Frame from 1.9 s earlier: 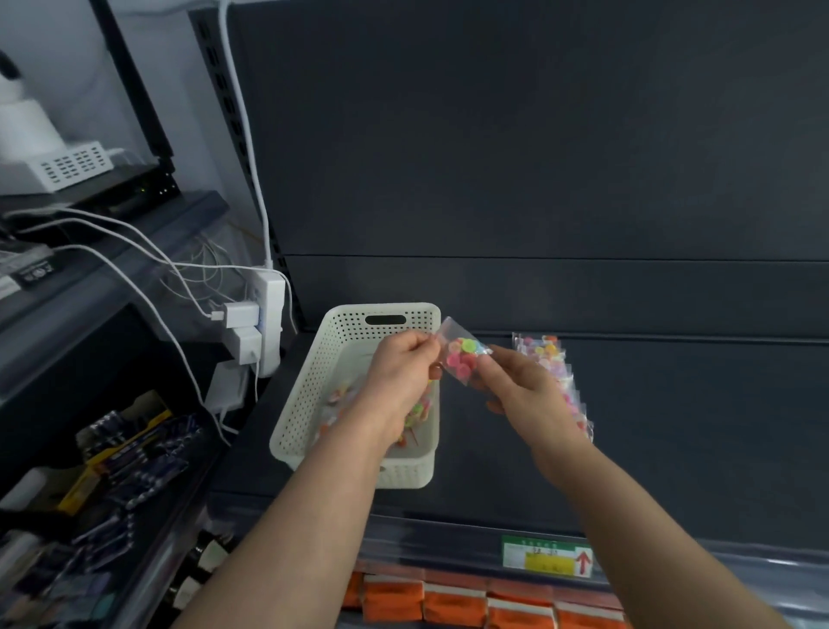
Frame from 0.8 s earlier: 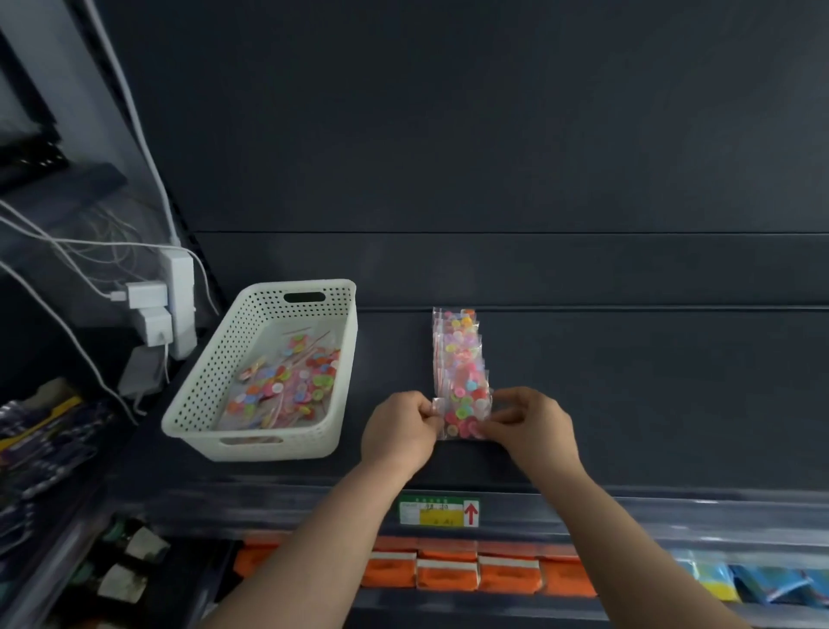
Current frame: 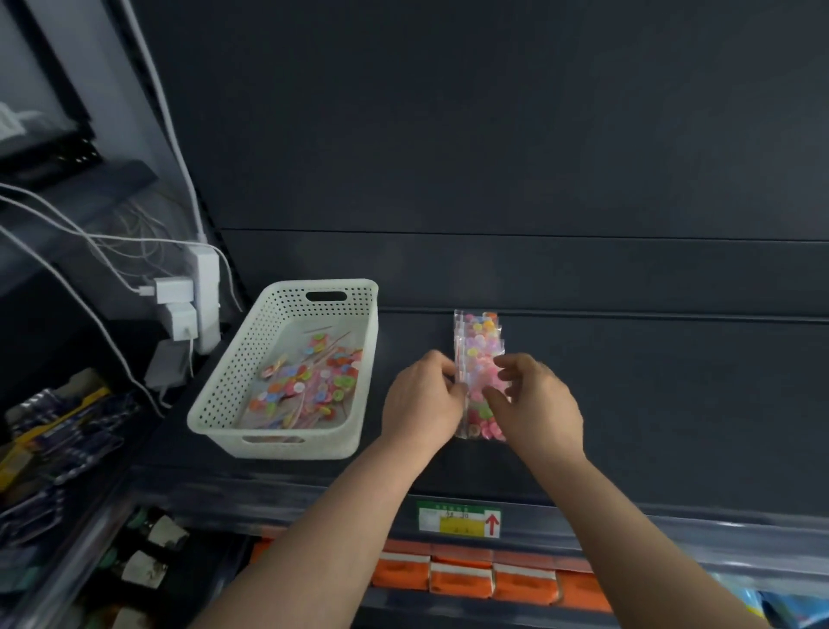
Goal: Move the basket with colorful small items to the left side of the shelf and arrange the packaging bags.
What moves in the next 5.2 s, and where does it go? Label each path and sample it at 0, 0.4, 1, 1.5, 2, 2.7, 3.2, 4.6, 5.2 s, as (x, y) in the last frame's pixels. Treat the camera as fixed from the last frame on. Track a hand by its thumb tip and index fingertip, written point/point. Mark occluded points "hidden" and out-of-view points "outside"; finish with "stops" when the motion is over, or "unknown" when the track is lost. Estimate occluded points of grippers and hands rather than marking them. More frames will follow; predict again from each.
small clear bag of colorful buttons: hidden hidden hidden (418, 348) (483, 398) (484, 437) hidden (483, 442) (483, 442)
small clear bag of colorful buttons: hidden hidden hidden hidden hidden hidden hidden (394, 353) (489, 405)
left hand: (463, 377)/(455, 366) (323, 359)/(322, 351) (294, 374)/(292, 388) (386, 340)/(394, 343) (452, 383)/(453, 392) (465, 420)/(455, 420) (377, 359)/(375, 360) (375, 350)/(376, 356) (462, 395)/(464, 404)
right hand: (488, 385)/(494, 359) (395, 368)/(387, 359) (355, 365)/(352, 358) (428, 342)/(417, 344) (491, 401)/(499, 375) (500, 436)/(518, 405) (417, 381)/(407, 366) (423, 346)/(417, 352) (509, 412)/(509, 398)

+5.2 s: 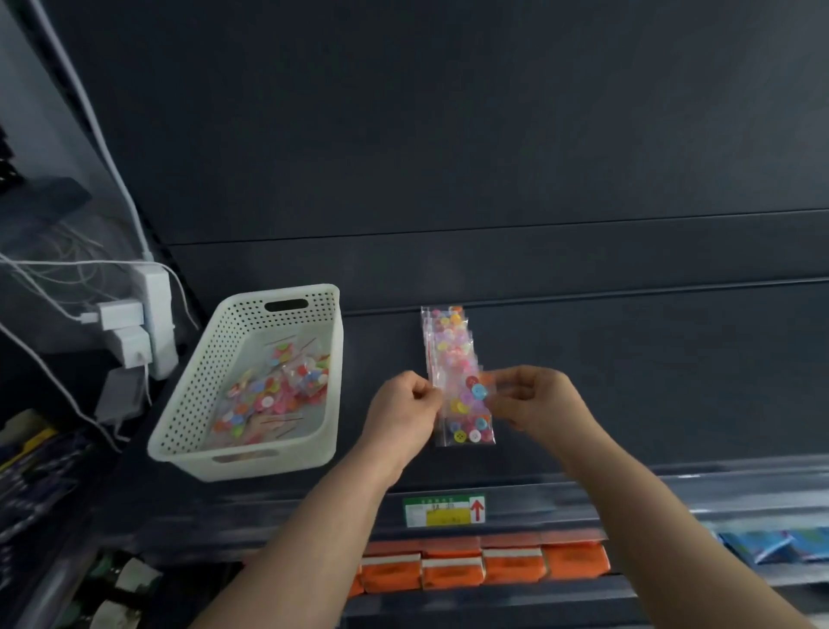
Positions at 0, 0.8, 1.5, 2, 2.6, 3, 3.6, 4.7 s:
small clear bag of colorful buttons: (465, 394) (468, 440) (463, 437) hidden hidden hidden hidden hidden
small clear bag of colorful buttons: hidden hidden (302, 367) (368, 373) (485, 420) (478, 444) (471, 462) (459, 457)
left hand: (438, 388)/(440, 397) (445, 408)/(427, 407) (298, 366)/(291, 354) (361, 356)/(369, 356) (462, 400)/(461, 408) (470, 402)/(472, 405) (471, 473)/(456, 459) (424, 396)/(414, 388)
right hand: (484, 399)/(483, 386) (475, 400)/(483, 383) (336, 397)/(335, 389) (366, 370)/(371, 350) (501, 418)/(502, 429) (524, 450)/(520, 426) (486, 470)/(485, 447) (468, 408)/(456, 393)

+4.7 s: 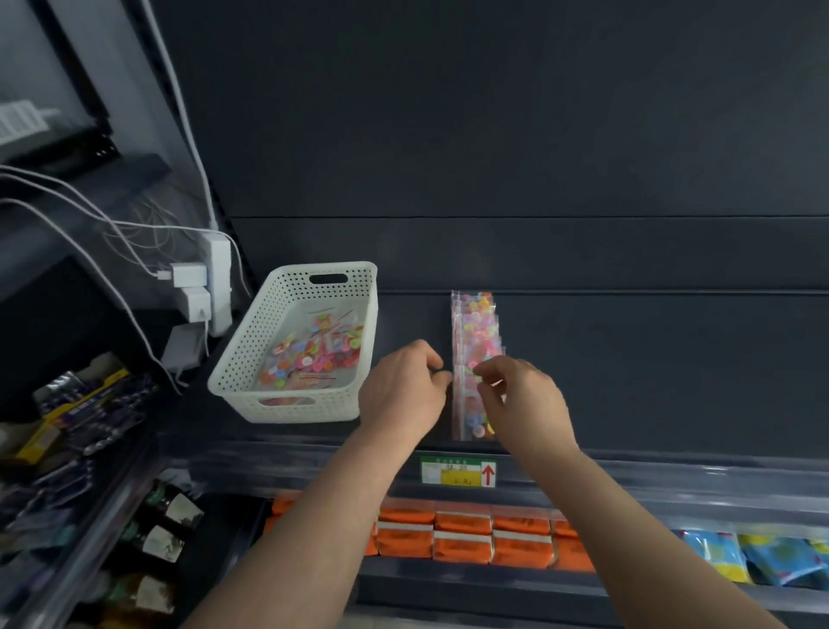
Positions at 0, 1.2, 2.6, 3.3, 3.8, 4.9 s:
small clear bag of colorful buttons: hidden (346, 302) (546, 319) (570, 324) (565, 335) (555, 300)
left hand: (446, 364)/(438, 357) (346, 297)/(334, 293) (530, 306)/(538, 309) (558, 305)/(565, 310) (550, 318)/(553, 324) (528, 276)/(530, 277)
right hand: (487, 379)/(477, 365) (359, 316)/(363, 308) (576, 325)/(577, 310) (588, 311)/(592, 319) (591, 323)/(589, 325) (569, 291)/(558, 291)

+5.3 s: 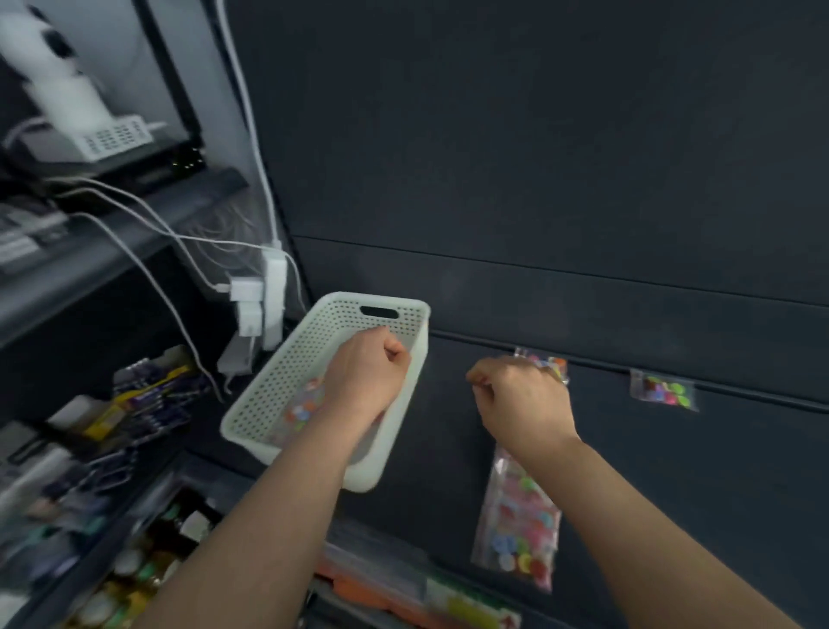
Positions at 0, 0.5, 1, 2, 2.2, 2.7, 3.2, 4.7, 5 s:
small clear bag of colorful buttons: hidden hidden (377, 327) (651, 425) (669, 403) (663, 395) (670, 397) stops
small clear bag of colorful buttons: hidden hidden hidden hidden hidden hidden hidden (428, 327) (517, 362)
left hand: (400, 351)/(404, 359) (350, 344)/(354, 346) (363, 314)/(361, 316) (616, 413)/(626, 423) (639, 396)/(649, 412) (636, 381)/(616, 372) (536, 341)/(538, 338) (408, 299)/(411, 312) (489, 334)/(495, 347)
right hand: (484, 380)/(471, 376) (375, 382)/(394, 364) (388, 374)/(404, 359) (673, 439)/(672, 426) (702, 411)/(715, 392) (694, 400)/(712, 384) (585, 380)/(571, 372) (455, 330)/(445, 337) (557, 355)/(540, 363)

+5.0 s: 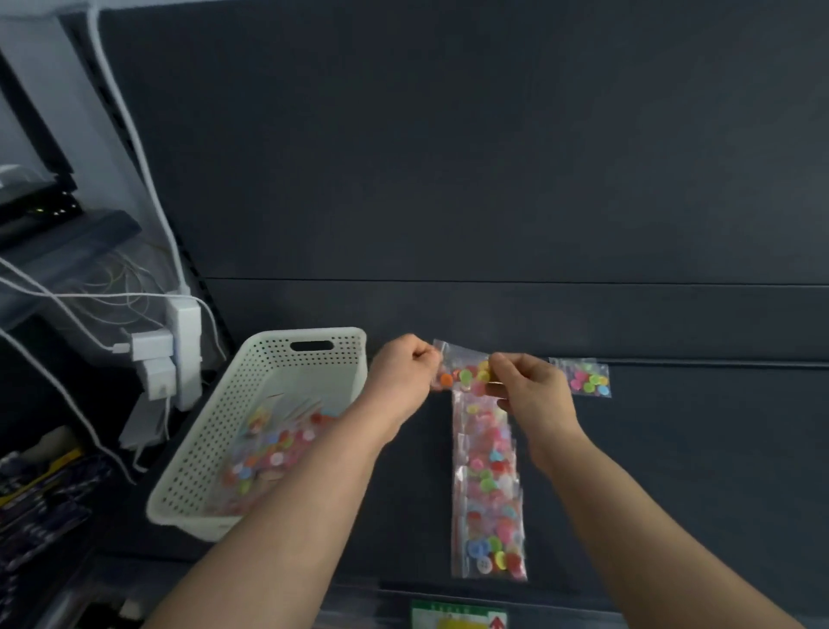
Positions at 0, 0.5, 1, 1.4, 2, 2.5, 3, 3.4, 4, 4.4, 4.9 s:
small clear bag of colorful buttons: (462, 370) (588, 401) (587, 384) (586, 381) (586, 381) (586, 381) (586, 381) (586, 381) (586, 381) (586, 381) hidden
small clear bag of colorful buttons: hidden hidden hidden hidden hidden hidden hidden (300, 397) (484, 381) (598, 407) (587, 393)
left hand: (432, 348)/(439, 360) (558, 400)/(566, 404) (564, 378)/(552, 372) (559, 372)/(545, 365) (396, 364)/(397, 359) (309, 414)/(289, 417) (289, 387)/(288, 399) (294, 387)/(286, 392) (459, 372)/(463, 379) (565, 396)/(575, 406) (563, 385)/(555, 392)
right hand: (495, 357)/(483, 367) (611, 406)/(612, 391) (614, 388)/(623, 366) (613, 385)/(615, 365) (445, 391)/(430, 377) (325, 420)/(342, 398) (326, 417)/(339, 397) (329, 424)/(342, 398) (508, 383)/(503, 387) (611, 400)/(620, 400) (610, 392)/(621, 377)

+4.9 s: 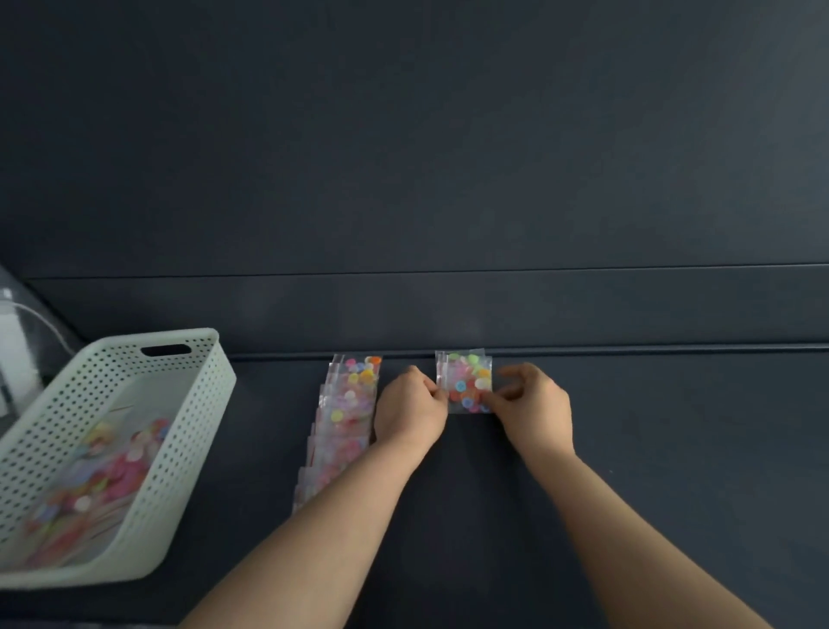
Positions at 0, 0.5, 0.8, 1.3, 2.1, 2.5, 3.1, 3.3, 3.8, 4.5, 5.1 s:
small clear bag of colorful buttons: hidden hidden hidden hidden (127, 401) (307, 399) (469, 408) (467, 403) (442, 414) stops
left hand: (440, 383)/(431, 392) (347, 366)/(352, 372) (122, 418)/(134, 420) (141, 461)/(133, 439) (134, 375)/(155, 382) (303, 396)/(312, 403) (444, 407)/(445, 418) (445, 404)/(444, 414) (396, 374)/(391, 381) (65, 475)/(76, 462) (127, 431)/(123, 438)
right hand: (483, 391)/(499, 373) (403, 393)/(392, 387) (272, 422)/(259, 419) (134, 450)/(158, 426) (145, 411)/(165, 393) (329, 397)/(323, 409) (498, 413)/(500, 394) (490, 410)/(503, 386) (456, 388)/(446, 374) (135, 436)/(158, 415) (134, 451)/(156, 422)

